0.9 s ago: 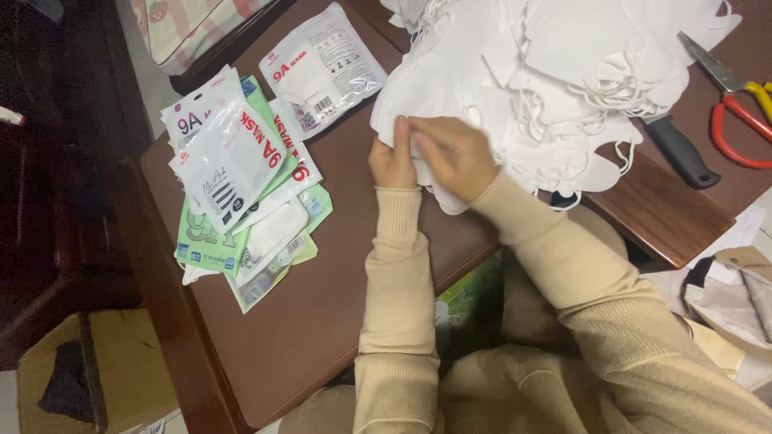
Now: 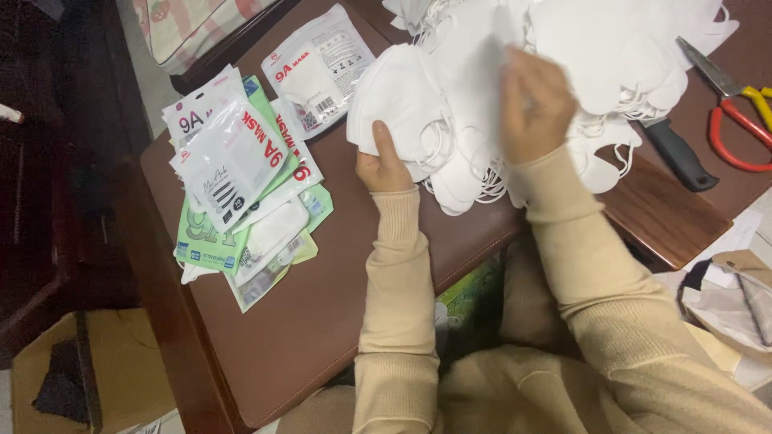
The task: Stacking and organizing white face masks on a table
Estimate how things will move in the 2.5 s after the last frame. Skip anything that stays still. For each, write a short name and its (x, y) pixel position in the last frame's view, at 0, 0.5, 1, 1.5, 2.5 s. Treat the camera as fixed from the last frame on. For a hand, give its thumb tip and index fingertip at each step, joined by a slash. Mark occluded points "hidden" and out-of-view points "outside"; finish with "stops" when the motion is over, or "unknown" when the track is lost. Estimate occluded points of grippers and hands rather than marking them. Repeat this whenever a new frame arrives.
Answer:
stack of white face masks: (398, 106) (411, 95) (405, 114) (399, 117) (419, 124)
white face mask: (480, 60) (416, 85) hidden hidden hidden
left hand: (378, 125)/(378, 114) (425, 117)/(406, 99) (388, 131)/(381, 115) (383, 133)/(386, 116) (398, 128)/(395, 113)
right hand: (511, 73)/(506, 53) (400, 160)/(403, 113) (490, 84)/(494, 66) (458, 128)/(463, 95) (554, 0)/(567, 8)

